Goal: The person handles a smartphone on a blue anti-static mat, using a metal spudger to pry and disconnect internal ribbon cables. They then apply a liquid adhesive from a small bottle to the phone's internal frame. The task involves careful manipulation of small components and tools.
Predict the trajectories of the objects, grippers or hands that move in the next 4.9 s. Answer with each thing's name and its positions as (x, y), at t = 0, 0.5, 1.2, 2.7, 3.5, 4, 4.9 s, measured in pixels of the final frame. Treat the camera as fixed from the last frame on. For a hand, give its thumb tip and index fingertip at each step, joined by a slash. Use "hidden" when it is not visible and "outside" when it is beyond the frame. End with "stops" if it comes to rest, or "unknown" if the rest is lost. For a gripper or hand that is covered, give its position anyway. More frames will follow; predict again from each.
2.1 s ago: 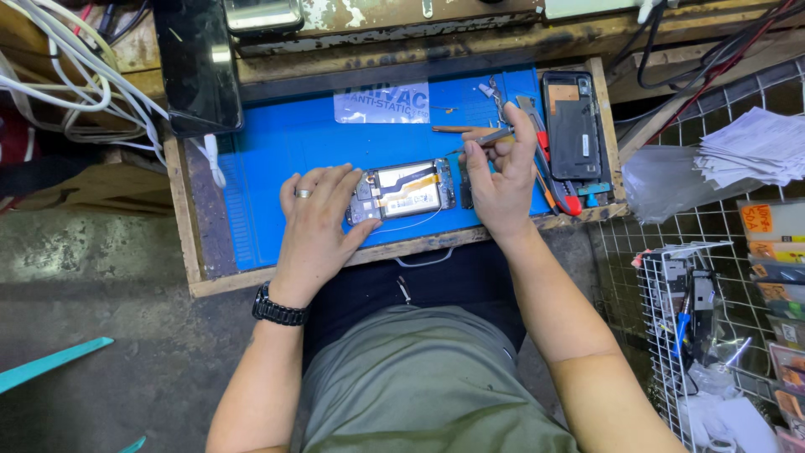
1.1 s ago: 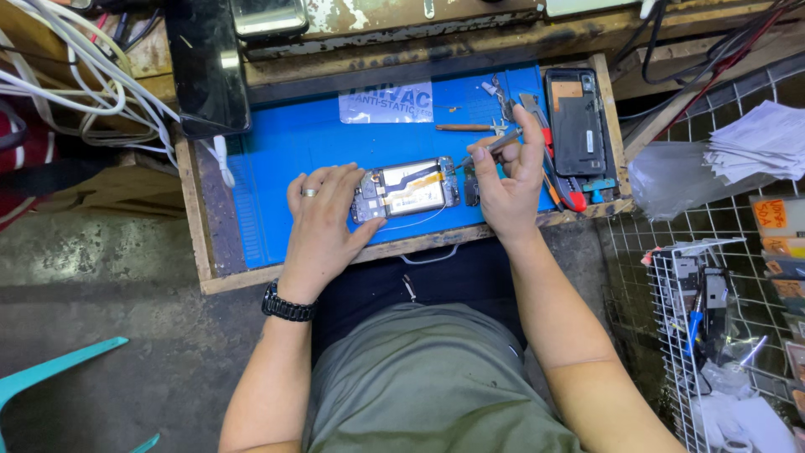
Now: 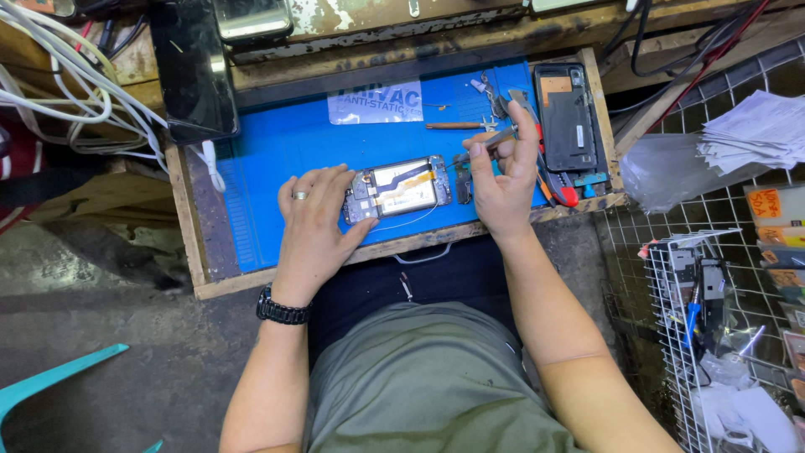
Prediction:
slim metal prying tool: (496, 140) (486, 145) (492, 215) (465, 183) (374, 215) (397, 232) (432, 208)
orange ribbon cable with small circuit board: (409, 184) (409, 184) (409, 184) (409, 184) (352, 200) (337, 158) (302, 172)
left hand: (373, 222)/(352, 174) (376, 221)/(355, 170) (375, 222)/(356, 173) (374, 226)/(354, 177) (346, 185)/(349, 191) (298, 177)/(303, 179) (298, 196)/(287, 184)
right hand: (477, 147)/(513, 107) (473, 159)/(467, 136) (473, 193)/(456, 180) (449, 185)/(461, 190) (362, 214)/(372, 215) (378, 220)/(384, 204) (415, 198)/(420, 189)

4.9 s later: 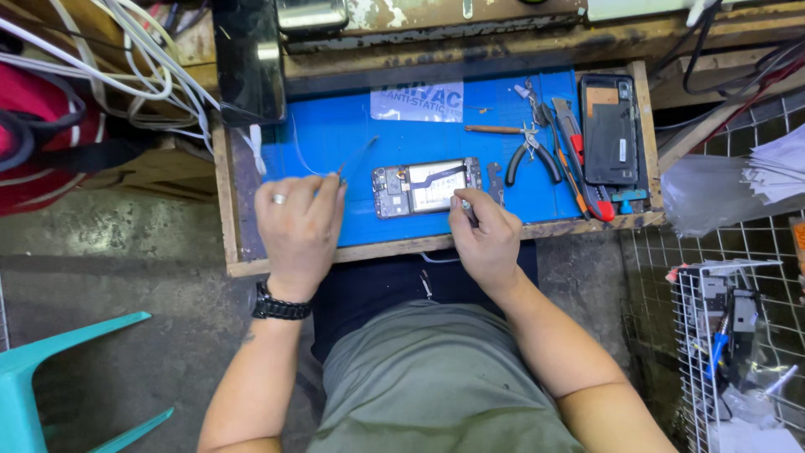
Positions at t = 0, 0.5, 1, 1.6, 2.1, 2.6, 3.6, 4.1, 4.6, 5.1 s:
slim metal prying tool: (469, 211) (477, 206) (503, 194) (502, 197) (517, 182) (510, 185) (512, 186) (410, 193) (395, 195) (493, 166)
left hand: (342, 186)/(334, 174) (355, 204)/(341, 210) (348, 201)/(319, 178) (362, 202)/(345, 179) (408, 253)/(406, 223) (480, 387)/(505, 377) (394, 231)/(379, 172) stops
right hand: (454, 200)/(459, 192) (464, 197)/(467, 188) (488, 187)/(491, 174) (487, 188)/(492, 177) (504, 185)/(502, 174) (503, 189)/(502, 179) (506, 192)/(503, 178) (421, 205)/(412, 189) (403, 203)/(403, 190) (483, 182)/(487, 177)

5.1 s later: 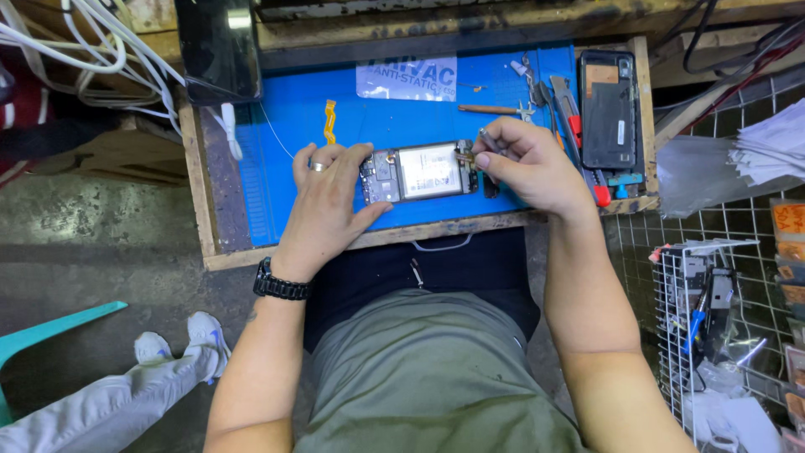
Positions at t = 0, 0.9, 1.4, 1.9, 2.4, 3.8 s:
slim metal prying tool: (489, 143) (495, 190) (497, 195) (503, 198) (535, 178) (511, 156)
right hand: (480, 161)/(483, 156) (488, 199)/(486, 188) (484, 203)/(483, 192) (486, 206)/(482, 194) (517, 182)/(518, 167) (512, 168)/(518, 146)

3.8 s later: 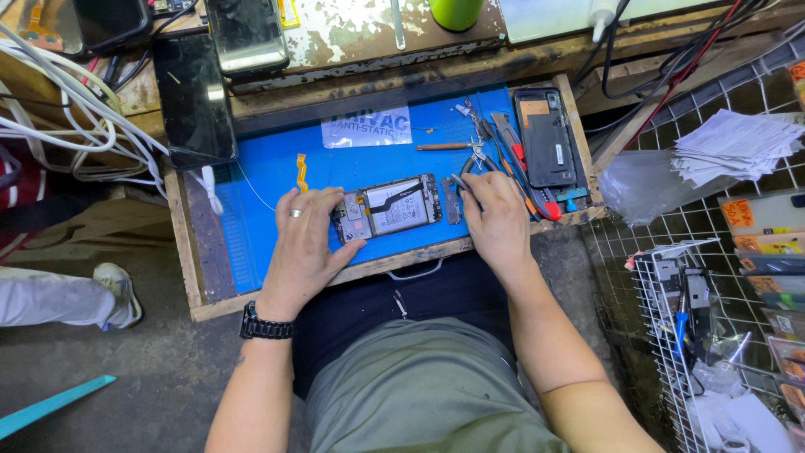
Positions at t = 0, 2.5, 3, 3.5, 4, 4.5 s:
opened smartphone with exposed battery: (387, 209) (371, 191) (368, 193) (369, 193) (379, 213) (382, 216)
left hand: (360, 246)/(341, 197) (351, 235)/(334, 188) (353, 235)/(337, 186) (348, 236)/(327, 186) (357, 250)/(332, 194) (358, 250)/(334, 194)

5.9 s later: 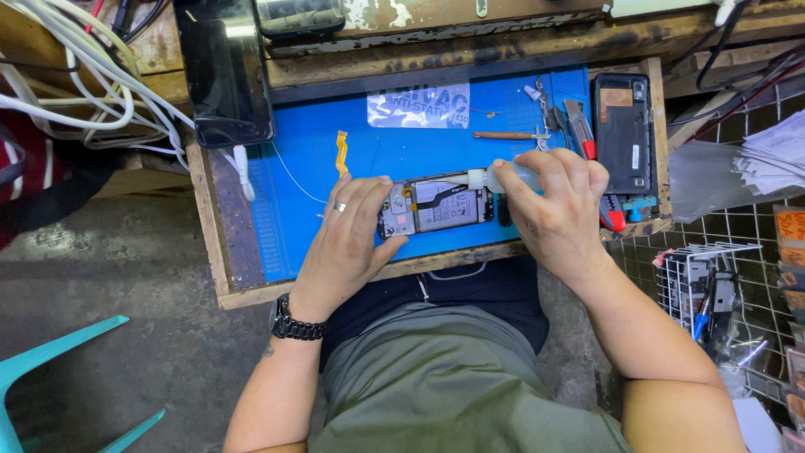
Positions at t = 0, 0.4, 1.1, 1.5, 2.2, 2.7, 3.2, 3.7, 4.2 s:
small needle-tip plastic bottle: (506, 179) (512, 178) (493, 180) (492, 181) (519, 179) (555, 177) (559, 191) (505, 229) (498, 229)
right hand: (514, 190)/(497, 166) (521, 188)/(503, 164) (503, 189)/(485, 167) (501, 191)/(484, 167) (533, 189)/(513, 165) (564, 189)/(549, 165) (561, 205)/(556, 176) (510, 244)/(496, 218) (504, 241)/(487, 219)

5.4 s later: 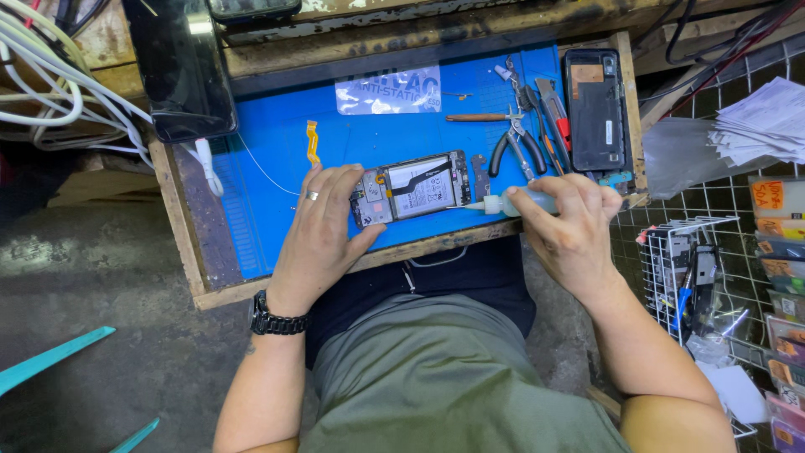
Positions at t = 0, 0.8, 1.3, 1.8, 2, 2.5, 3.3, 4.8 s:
small needle-tip plastic bottle: (522, 203) (530, 187) (528, 186) (527, 186) (527, 188) (529, 210) (474, 215) (532, 188)
right hand: (530, 220)/(513, 193) (535, 196)/(523, 174) (533, 194)/(521, 171) (533, 192)/(521, 171) (533, 198)/(520, 175) (534, 222)/(523, 199) (481, 230)/(467, 201) (519, 206)/(542, 171)

